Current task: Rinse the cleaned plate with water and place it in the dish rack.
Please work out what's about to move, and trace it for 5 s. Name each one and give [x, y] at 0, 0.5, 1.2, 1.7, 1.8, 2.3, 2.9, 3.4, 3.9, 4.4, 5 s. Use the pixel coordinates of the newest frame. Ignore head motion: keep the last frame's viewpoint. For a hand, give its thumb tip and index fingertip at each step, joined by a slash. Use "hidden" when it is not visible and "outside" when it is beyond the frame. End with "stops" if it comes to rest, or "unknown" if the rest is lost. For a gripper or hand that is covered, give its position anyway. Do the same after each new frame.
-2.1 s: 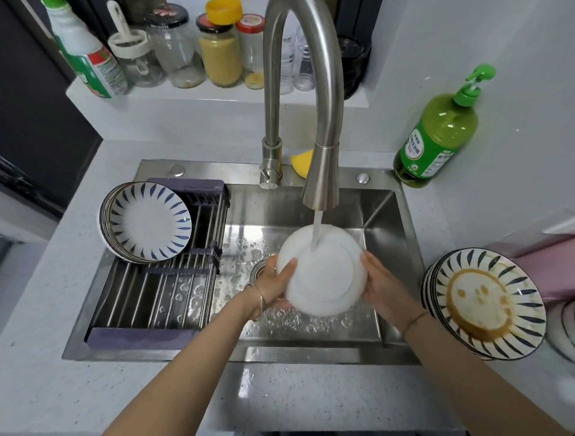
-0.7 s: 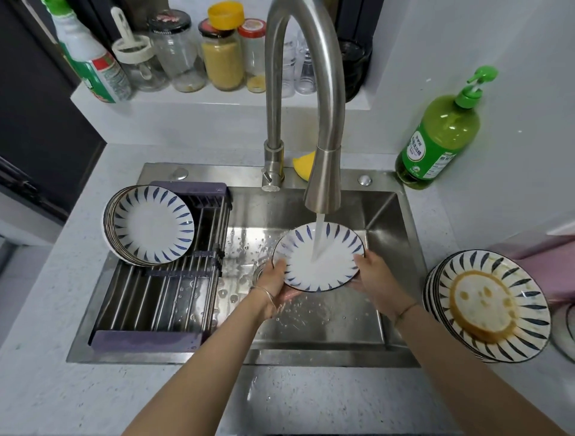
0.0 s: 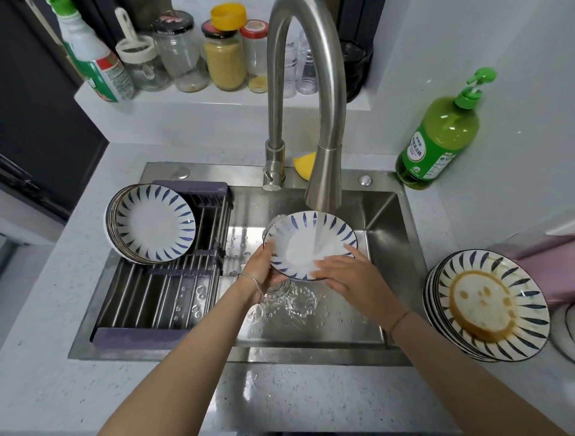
white plate with blue petal rim: [311, 245] [307, 259] [302, 264] [222, 230] [208, 224] [161, 221] [167, 223] [158, 222] stops
white plate with blue petal rim: [491, 305] [491, 305] [491, 305] [491, 305] [491, 305] [491, 305] [491, 305] [491, 305] [491, 305] [481, 301] [439, 266]
left hand: [273, 236]/[287, 243] [291, 242]/[277, 247] [275, 245]/[268, 251] [179, 234]/[183, 233] [151, 227]/[146, 214] [146, 246]/[100, 214] [134, 232]/[108, 214] [259, 241]/[260, 237] [441, 286]/[423, 289] [443, 281]/[431, 281] [390, 252]/[393, 262]
right hand: [320, 278]/[311, 273] [334, 247]/[324, 243] [335, 254]/[327, 247] [219, 203]/[216, 205] [195, 197]/[195, 198] [128, 194]/[130, 196] [127, 203]/[134, 205] [331, 269]/[325, 267] [526, 325]/[537, 340] [531, 329]/[550, 351] [502, 286]/[508, 287]

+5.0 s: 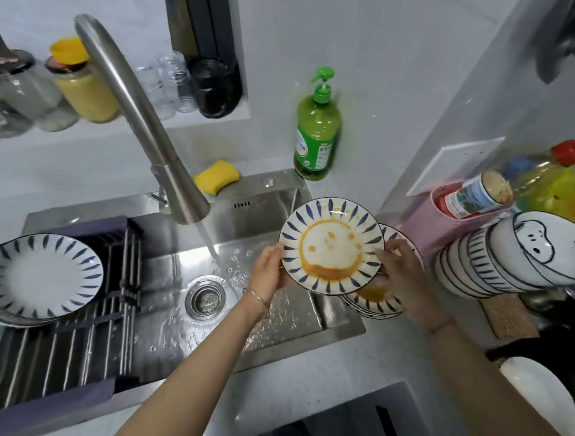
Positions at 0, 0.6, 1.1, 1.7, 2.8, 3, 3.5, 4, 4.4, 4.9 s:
white plate with blue petal rim: [332, 245] [208, 264] [225, 266] [224, 259] [212, 258] [223, 266] [236, 294] [222, 269] [235, 281] [231, 265]
left hand: [283, 245]/[291, 253] [154, 269]/[172, 267] [175, 269]/[193, 272] [174, 266]/[189, 261] [165, 251]/[186, 256] [176, 261]/[198, 270] [203, 281]/[201, 287] [186, 271]/[176, 267] [197, 280]/[196, 285] [186, 252]/[206, 260]
right hand: [374, 249]/[379, 249] [238, 261]/[238, 249] [254, 255]/[251, 247] [251, 246]/[247, 241] [213, 263]/[215, 269] [231, 250]/[225, 255] [260, 273]/[251, 272] [251, 249]/[241, 245] [257, 251]/[247, 251] [237, 253]/[235, 250]

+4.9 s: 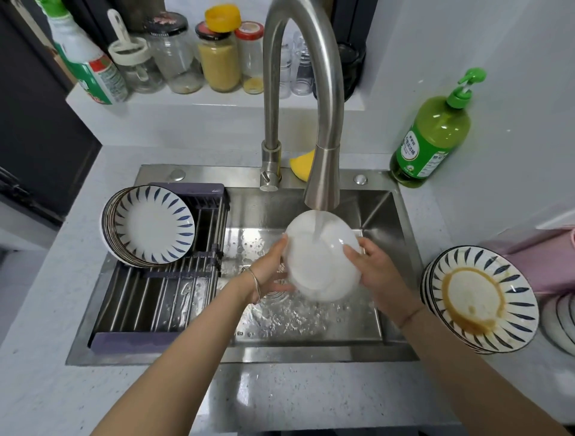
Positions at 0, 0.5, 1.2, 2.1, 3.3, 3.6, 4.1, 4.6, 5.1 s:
white plate with blue petal rim: [322, 255] [316, 251] [321, 272] [315, 258] [280, 260] [230, 232] [168, 221] [159, 226] [160, 224]
left hand: [288, 234]/[298, 245] [285, 247]/[295, 249] [300, 269]/[293, 273] [281, 237]/[295, 253] [246, 241]/[254, 244] [186, 231]/[194, 230] [137, 247]/[112, 213] [141, 249]/[110, 213] [178, 245]/[166, 225]
right hand: [343, 247]/[339, 243] [304, 286]/[301, 276] [363, 254]/[351, 260] [327, 287]/[321, 280] [308, 243]/[296, 242] [231, 211]/[228, 219] [152, 194]/[151, 199] [119, 211]/[120, 212] [212, 229]/[212, 229]

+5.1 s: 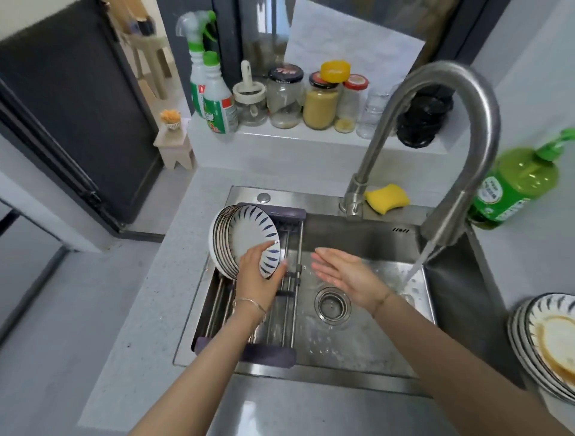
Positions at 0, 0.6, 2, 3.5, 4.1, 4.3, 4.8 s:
white plate with blue petal rim: [555, 342] [555, 342] [570, 345] [390, 283] [390, 279] [398, 287] [389, 281]
left hand: [285, 262]/[275, 243] [519, 329]/[514, 337] [535, 341]/[541, 349] [359, 270]/[365, 274] [364, 261]/[359, 253] [368, 267]/[365, 265] [364, 259]/[361, 262]
right hand: [319, 251]/[315, 251] outside outside [439, 277]/[425, 278] [439, 284]/[427, 277] [447, 288]/[434, 289] [411, 326]/[397, 304]

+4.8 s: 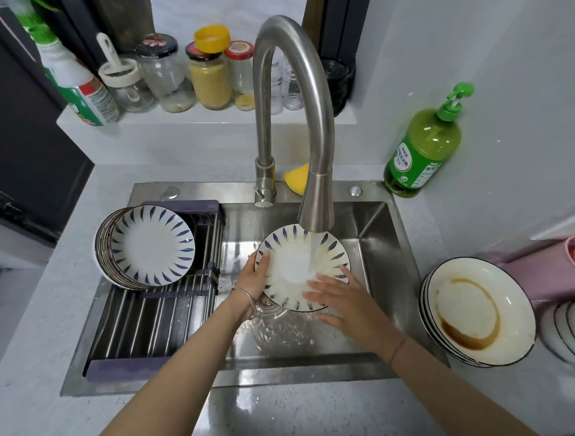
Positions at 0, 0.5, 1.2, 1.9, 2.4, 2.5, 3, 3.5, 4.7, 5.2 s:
white plate with blue petal rim: [303, 268] [306, 275] [319, 291] [313, 277] [314, 271] [311, 275] [316, 277] [309, 277] [300, 285] [271, 273]
left hand: [268, 250]/[271, 252] [273, 253]/[282, 264] [305, 280]/[285, 278] [281, 259]/[292, 278] [290, 263]/[304, 269] [282, 257]/[299, 264] [278, 269]/[295, 280] [266, 254]/[282, 261] [274, 270]/[270, 272] [237, 268]/[244, 268]
right hand: [311, 316]/[302, 294] [325, 262]/[316, 265] [357, 281]/[346, 271] [329, 262]/[325, 248] [299, 307]/[291, 288] [316, 291]/[311, 277] [353, 265]/[342, 267] [347, 288]/[339, 273] [331, 283]/[320, 277] [289, 265]/[280, 261]

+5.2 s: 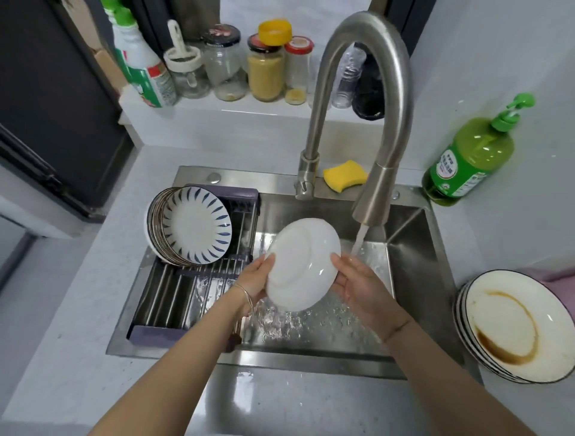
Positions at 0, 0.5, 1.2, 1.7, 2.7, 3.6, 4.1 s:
white plate with blue petal rim: [303, 264] [212, 222] [197, 225] stops
plain white plate with dark rim: [519, 325] [519, 325] [519, 325] [519, 325] [503, 319] [379, 277] [335, 264]
left hand: [273, 256]/[278, 257] [179, 255]/[149, 213] [185, 251]/[139, 215] [223, 239]/[218, 230] [468, 308]/[452, 310] [344, 265]/[354, 271] [292, 258]/[309, 260]
right hand: [330, 256]/[321, 251] [198, 202]/[205, 201] [158, 212]/[163, 225] [272, 235]/[263, 237] [553, 348]/[560, 370] [424, 291]/[420, 275] [376, 272]/[375, 255]

